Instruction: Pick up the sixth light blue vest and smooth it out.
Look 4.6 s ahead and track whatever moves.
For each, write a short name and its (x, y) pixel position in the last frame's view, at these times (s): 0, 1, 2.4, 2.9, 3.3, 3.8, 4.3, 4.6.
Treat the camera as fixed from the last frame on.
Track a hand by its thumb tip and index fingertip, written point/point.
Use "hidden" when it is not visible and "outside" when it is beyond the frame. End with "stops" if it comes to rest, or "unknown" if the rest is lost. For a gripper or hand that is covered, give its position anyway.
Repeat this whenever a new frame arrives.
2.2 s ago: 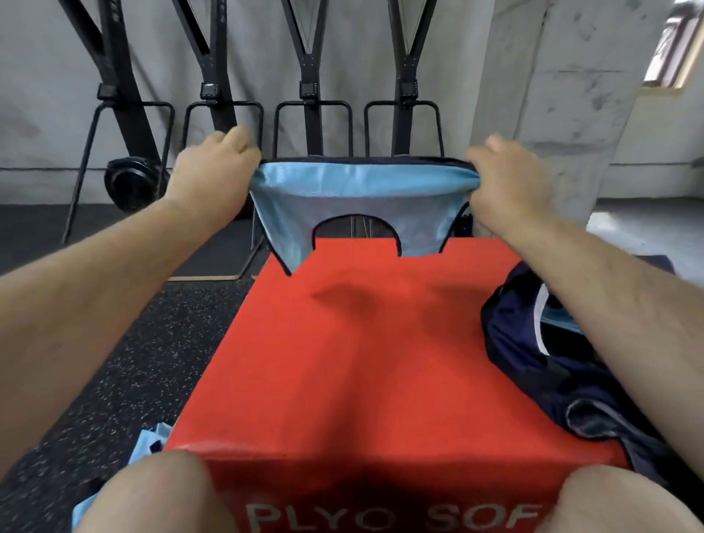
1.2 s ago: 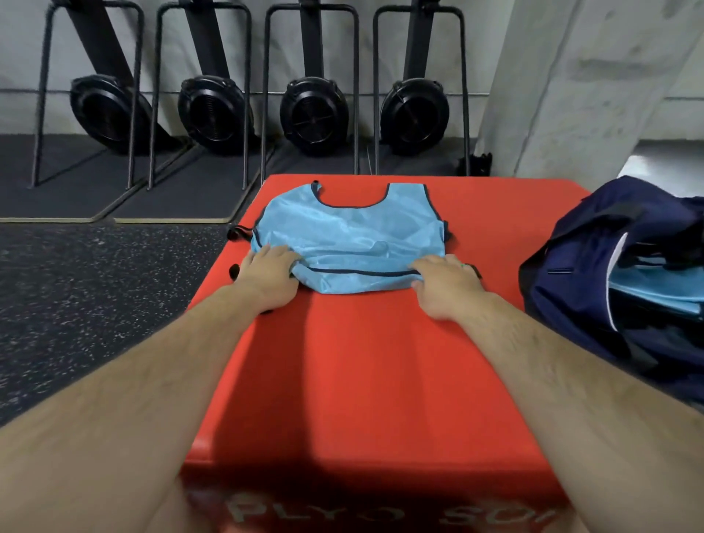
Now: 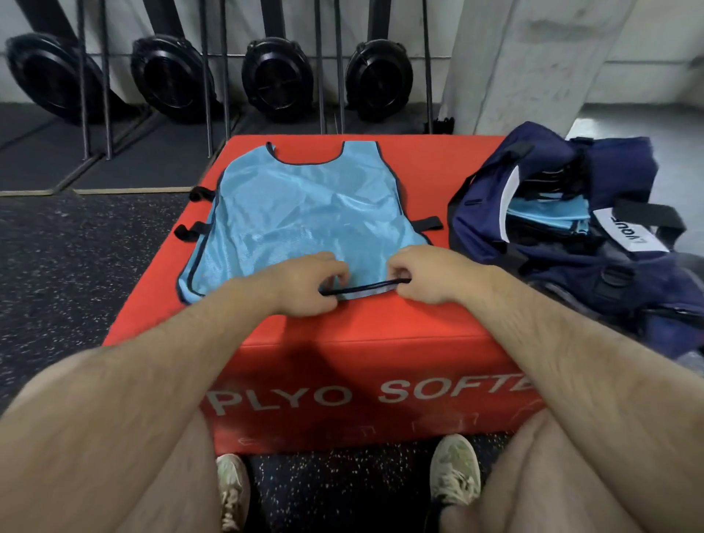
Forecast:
light blue vest with black trim: (308, 222) (318, 223) (329, 256) (329, 259) (305, 258) (332, 240) (318, 237) (311, 244)
left hand: (335, 302)/(341, 289) (392, 229)/(388, 231) (349, 203)/(347, 190) (342, 202)/(336, 189) (295, 208)/(289, 196) (257, 213)/(254, 199) (240, 211)/(236, 202) (222, 214)/(220, 202)
right hand: (398, 288)/(391, 284) (432, 233)/(436, 237) (362, 190)/(370, 183) (360, 205)/(364, 187) (312, 213)/(316, 197) (265, 221)/(268, 203) (253, 226)/(252, 205) (243, 231)/(249, 212)

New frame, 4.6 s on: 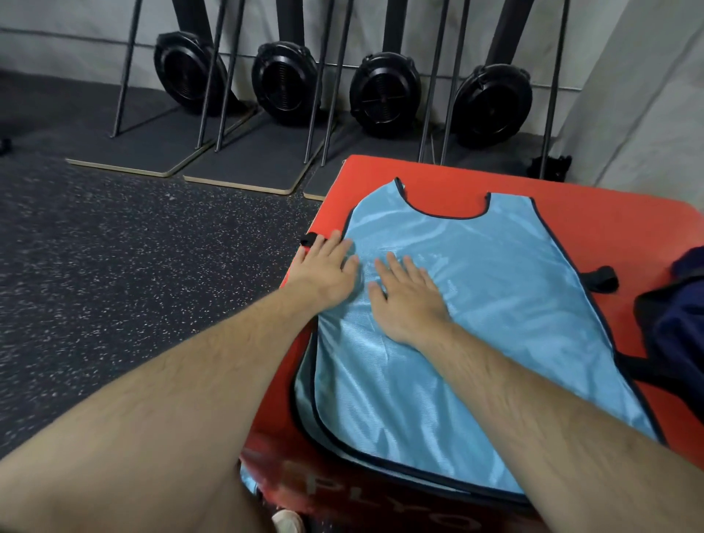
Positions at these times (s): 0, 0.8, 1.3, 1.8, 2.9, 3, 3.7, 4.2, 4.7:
light blue vest with black trim: (460, 319) (446, 328) (475, 338) (492, 369) (502, 364) (505, 362) (555, 454) (485, 343) (457, 334)
left hand: (352, 255)/(347, 237) (383, 282)/(372, 255) (451, 355)/(441, 320) (480, 478)/(455, 425) (362, 430)/(378, 415) (361, 409)/(363, 403) (413, 379)/(366, 373) (379, 239)/(365, 249) (379, 230)/(371, 234)
right hand: (374, 282)/(379, 256) (520, 320)/(527, 294) (487, 366)/(498, 333) (518, 478)/(526, 442) (660, 479)/(638, 462) (655, 465)/(645, 459) outside (632, 274)/(620, 279) (557, 276)/(556, 281)

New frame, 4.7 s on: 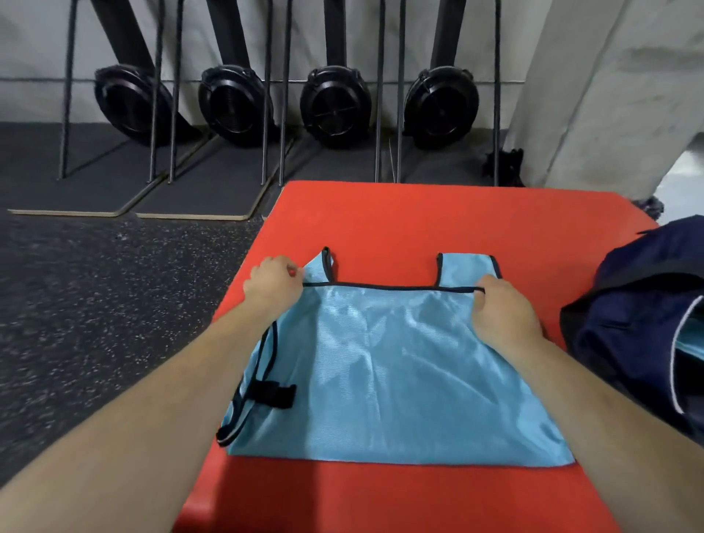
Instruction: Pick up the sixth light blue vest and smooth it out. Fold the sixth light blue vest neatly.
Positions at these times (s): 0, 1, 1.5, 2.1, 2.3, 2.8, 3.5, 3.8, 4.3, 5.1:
light blue vest with black trim: (391, 368) (390, 368) (391, 356) (386, 328) (384, 327) (387, 290) (408, 251) (381, 293) (397, 341) (391, 382)
left hand: (303, 268)/(297, 272) (300, 263)/(297, 251) (292, 281)/(285, 286) (291, 247)/(278, 251) (293, 247)/(297, 233) (277, 193)/(284, 193) (74, 1)/outside (160, 105)/(180, 69) (233, 380)/(257, 370) (289, 454)/(293, 426)
right hand: (483, 295)/(483, 301) (479, 289)/(477, 292) (489, 275)/(480, 277) (476, 249)/(467, 242) (476, 258)/(465, 251) (504, 214)/(498, 211) outside (661, 140)/(654, 137) (580, 399)/(560, 375) (426, 456)/(422, 419)

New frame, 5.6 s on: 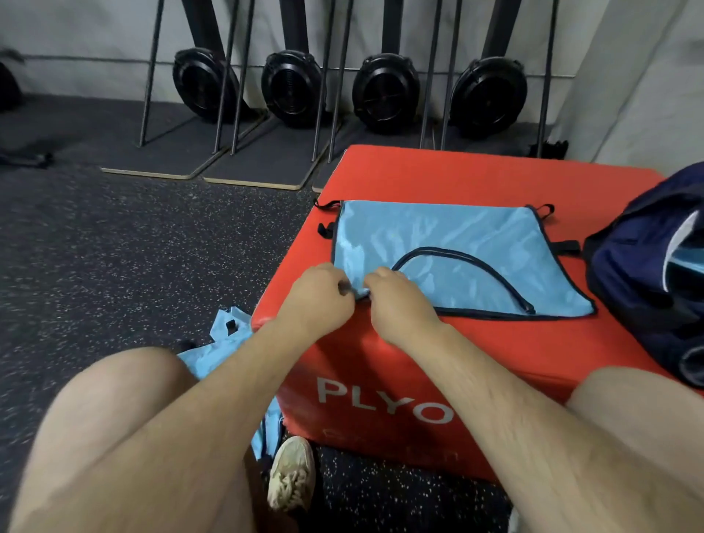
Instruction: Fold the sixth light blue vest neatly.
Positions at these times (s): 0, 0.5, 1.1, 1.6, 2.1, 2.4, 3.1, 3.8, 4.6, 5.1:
light blue vest with black trim: (445, 258) (448, 266) (453, 264) (452, 269) (449, 266) (446, 266) (440, 271) (392, 271) (432, 295) (446, 297)
left hand: (341, 294)/(347, 299) (323, 247)/(323, 234) (344, 232)/(350, 221) (353, 231)/(347, 215) (347, 238)/(341, 229) (344, 236)/(316, 223) (335, 232)/(324, 223) (307, 189)/(312, 193) (463, 229)/(469, 219) (495, 243)/(497, 224)
right hand: (382, 298)/(371, 294) (339, 279)/(345, 260) (333, 274)/(345, 248) (341, 277)/(356, 251) (329, 282)/(346, 271) (328, 306)/(348, 284) (330, 313)/(316, 297) (296, 280)/(285, 260) (466, 308)/(467, 275) (486, 330)/(490, 289)

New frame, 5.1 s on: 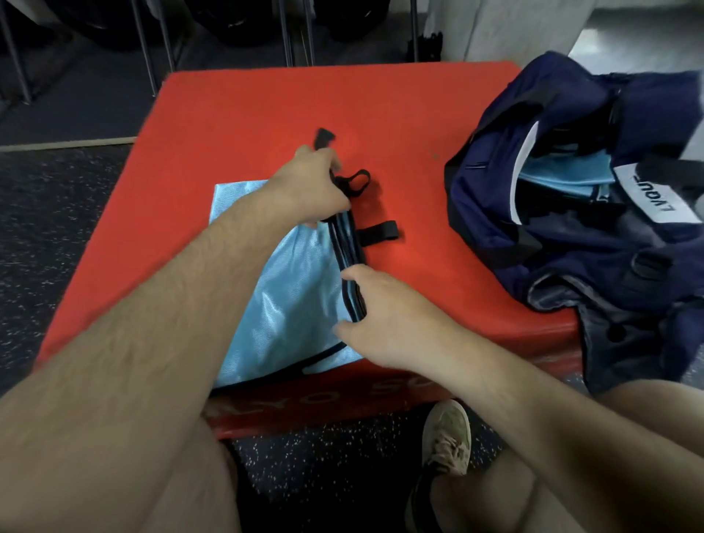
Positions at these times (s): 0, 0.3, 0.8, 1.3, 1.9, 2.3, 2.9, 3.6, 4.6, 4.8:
light blue vest with black trim: (295, 284) (289, 282) (285, 285) (300, 287) (299, 287) (301, 288) (283, 272) (275, 270) stops
left hand: (342, 198)/(343, 171) (351, 173)/(354, 165) (295, 222)/(290, 196) (292, 211)/(284, 184) (289, 215)/(285, 189) (288, 230)/(282, 201) (278, 283)/(275, 244) (316, 370)/(302, 288) (288, 321)/(282, 317) (311, 365)/(287, 330)
right hand: (337, 321)/(340, 263) (328, 330)/(346, 275) (292, 250)/(287, 219) (304, 201)/(313, 178) (298, 213)/(301, 185) (308, 231)/(313, 198) (290, 269)/(286, 227) (307, 330)/(303, 285) (318, 349)/(319, 312) (335, 338)/(332, 326)

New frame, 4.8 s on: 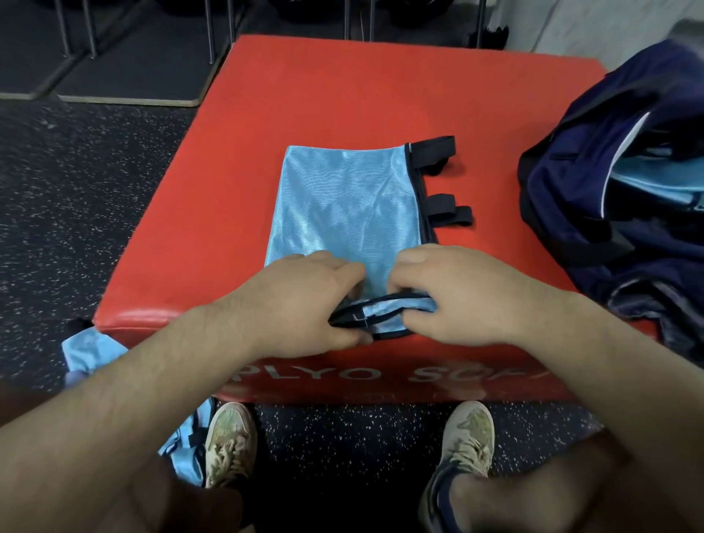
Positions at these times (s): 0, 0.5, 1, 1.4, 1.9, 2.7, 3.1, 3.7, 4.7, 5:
light blue vest with black trim: (348, 231) (349, 226) (369, 260) (367, 227) (389, 227) (379, 232) (370, 234) (357, 234) (357, 233) (359, 224)
left hand: (376, 335)/(355, 296) (358, 303)/(352, 293) (313, 289)/(312, 286) (318, 158)/(307, 154) (375, 197)/(371, 179) (346, 209)/(354, 182) (355, 214)/(363, 184) (330, 223)/(310, 222) (357, 303)/(352, 295) (342, 307)/(334, 275)
right hand: (401, 312)/(398, 301) (385, 318)/(387, 294) (426, 302)/(452, 298) (427, 201)/(434, 208) (427, 190)/(428, 180) (402, 215)/(414, 182) (384, 225)/(393, 193) (377, 240)/(365, 228) (394, 320)/(392, 292) (398, 266)/(399, 261)

